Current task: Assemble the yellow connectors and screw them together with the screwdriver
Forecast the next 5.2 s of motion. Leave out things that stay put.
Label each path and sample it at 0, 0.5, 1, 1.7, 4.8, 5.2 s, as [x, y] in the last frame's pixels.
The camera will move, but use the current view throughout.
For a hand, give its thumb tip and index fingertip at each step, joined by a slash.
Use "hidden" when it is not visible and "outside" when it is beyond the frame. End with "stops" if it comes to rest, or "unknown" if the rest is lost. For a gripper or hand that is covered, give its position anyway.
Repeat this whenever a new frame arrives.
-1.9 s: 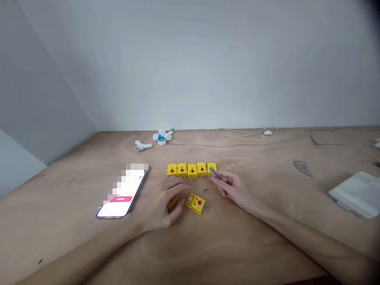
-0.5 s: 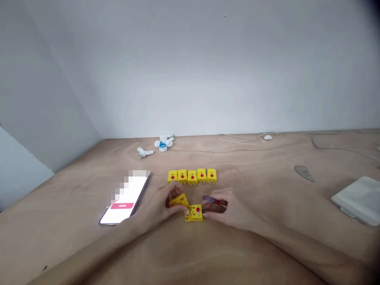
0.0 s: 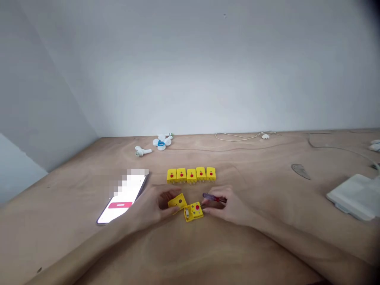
small purple and red screwdriver: [214, 198] [215, 198] [214, 199] [213, 200] [223, 186] [223, 186]
yellow connector cover: [178, 202] [179, 199] [188, 207] [190, 209] [191, 205] [191, 205]
left hand: [181, 207]/[184, 198] [184, 201]/[178, 205] [190, 215]/[191, 207] [192, 218]/[195, 207] unknown
right hand: [203, 211]/[203, 206] [204, 210]/[203, 208] [203, 211]/[206, 210] [204, 211]/[204, 212] [213, 186]/[213, 191] [214, 187]/[212, 189]

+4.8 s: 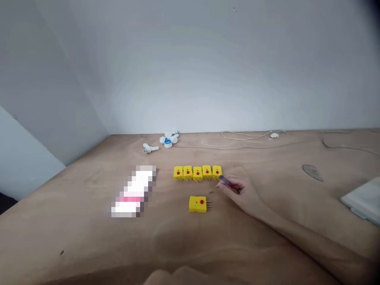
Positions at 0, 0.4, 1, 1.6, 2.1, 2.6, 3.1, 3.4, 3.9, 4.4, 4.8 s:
small purple and red screwdriver: [230, 184] [231, 184] [229, 182] [225, 188] [222, 191] [225, 185] [226, 184] [227, 185] [223, 194] [222, 199] [221, 198]
yellow connector cover: [198, 203] [198, 203] [198, 203] [201, 200] [200, 198] [198, 199] [201, 200] [203, 201] [205, 204] stops
tiny metal screw: [211, 192] [211, 192] [211, 192] [211, 192] [211, 191] [212, 190] [212, 189] [213, 190] [207, 200] stops
right hand: [220, 184]/[219, 189] [221, 185]/[219, 187] [221, 183]/[218, 185] [216, 188]/[213, 190] [212, 193]/[206, 190] [215, 188]/[214, 189] [215, 187]/[214, 189] [214, 191]/[214, 192] [210, 198]/[210, 201] [209, 203]/[210, 206] [210, 201]/[213, 206]

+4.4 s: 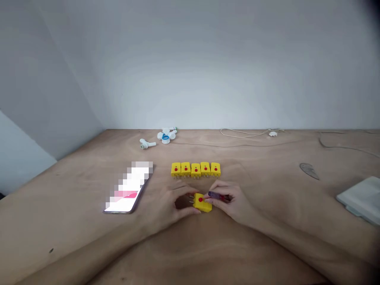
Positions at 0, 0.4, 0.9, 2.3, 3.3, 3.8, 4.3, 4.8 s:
small purple and red screwdriver: [220, 196] [219, 195] [219, 197] [217, 196] [217, 197] [229, 178] [220, 166] [217, 173]
yellow connector cover: [203, 201] [203, 201] [203, 202] [203, 201] [203, 201] [200, 196] [199, 195] [199, 193]
yellow connector base with prongs: [202, 206] [202, 206] [203, 206] [203, 206] [203, 206] [200, 201] [199, 199] [199, 198]
tiny metal screw: [204, 199] [205, 199] [205, 199] hidden hidden [202, 194] stops
left hand: [200, 211]/[202, 195] [200, 211]/[202, 195] [200, 210]/[201, 195] [200, 211]/[201, 195] [200, 211]/[202, 194] [199, 203]/[200, 192] [197, 202]/[197, 193] [198, 200]/[196, 191]
right hand: [206, 200]/[207, 203] [207, 198]/[210, 203] [210, 200]/[209, 203] [208, 200]/[209, 203] [207, 201]/[210, 203] [222, 177]/[217, 182] [220, 156]/[213, 166] [221, 166]/[212, 169]

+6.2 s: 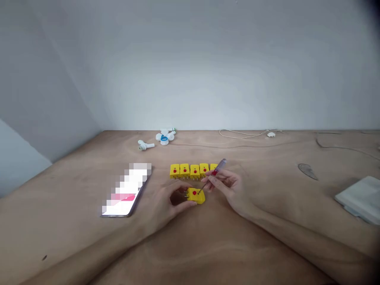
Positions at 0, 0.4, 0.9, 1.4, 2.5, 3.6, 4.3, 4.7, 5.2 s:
small purple and red screwdriver: [214, 173] [215, 176] [216, 176] [215, 178] [214, 176] [214, 180] [217, 179] [218, 179] [223, 178]
right hand: [210, 178]/[206, 175] [207, 180]/[208, 179] [214, 177]/[210, 172] [209, 179]/[213, 178] [214, 176]/[209, 171] [209, 183]/[211, 182] [217, 178]/[213, 182] [218, 178]/[212, 182] [222, 176]/[215, 176]

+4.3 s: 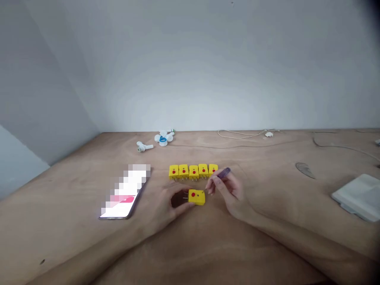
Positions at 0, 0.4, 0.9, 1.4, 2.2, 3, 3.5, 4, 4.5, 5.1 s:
small purple and red screwdriver: [216, 180] [216, 180] [222, 178] [223, 174] [220, 175] [225, 174] [221, 168] [218, 168] [214, 167] [214, 167]
yellow connector cover: [197, 196] [197, 196] [196, 196] [196, 196] [195, 200] [164, 170] stops
yellow connector base with prongs: [197, 200] [197, 201] [196, 200] [196, 200] [196, 203] [164, 174] stops
left hand: [195, 202]/[195, 193] [194, 202]/[195, 194] [194, 202]/[194, 193] [194, 203]/[198, 190] [193, 208]/[201, 195] [165, 173]/[164, 171] [179, 188]/[177, 169] [182, 191]/[181, 170] [182, 191]/[183, 171] [182, 194]/[182, 172]
right hand: [216, 179]/[212, 183] [217, 178]/[211, 183] [220, 176]/[213, 177] [222, 163]/[216, 168] [215, 166]/[215, 172] [220, 165]/[219, 172] [217, 168]/[214, 170] [214, 174]/[210, 166] [208, 174]/[205, 164] [208, 174]/[204, 165]

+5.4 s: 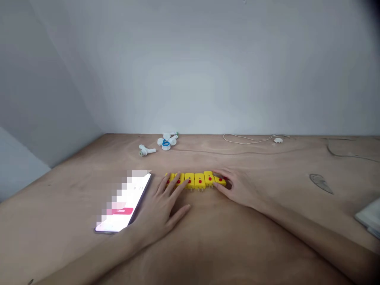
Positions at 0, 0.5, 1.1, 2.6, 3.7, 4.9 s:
small purple and red screwdriver: [221, 176] [221, 176] [226, 173] [228, 186] [246, 179] [224, 185]
yellow connector with red button: [220, 180] [221, 179] [225, 179] [205, 212] [207, 213] [202, 209]
left hand: [188, 206]/[188, 181] [195, 212]/[199, 185] [201, 209]/[203, 183] [190, 209]/[190, 182] [195, 243]/[212, 223] [191, 215]/[194, 214]
right hand: [215, 183]/[210, 171] [215, 183]/[210, 172] [221, 181]/[216, 169] [223, 186]/[214, 180] [239, 177]/[231, 180] [228, 178]/[221, 179]

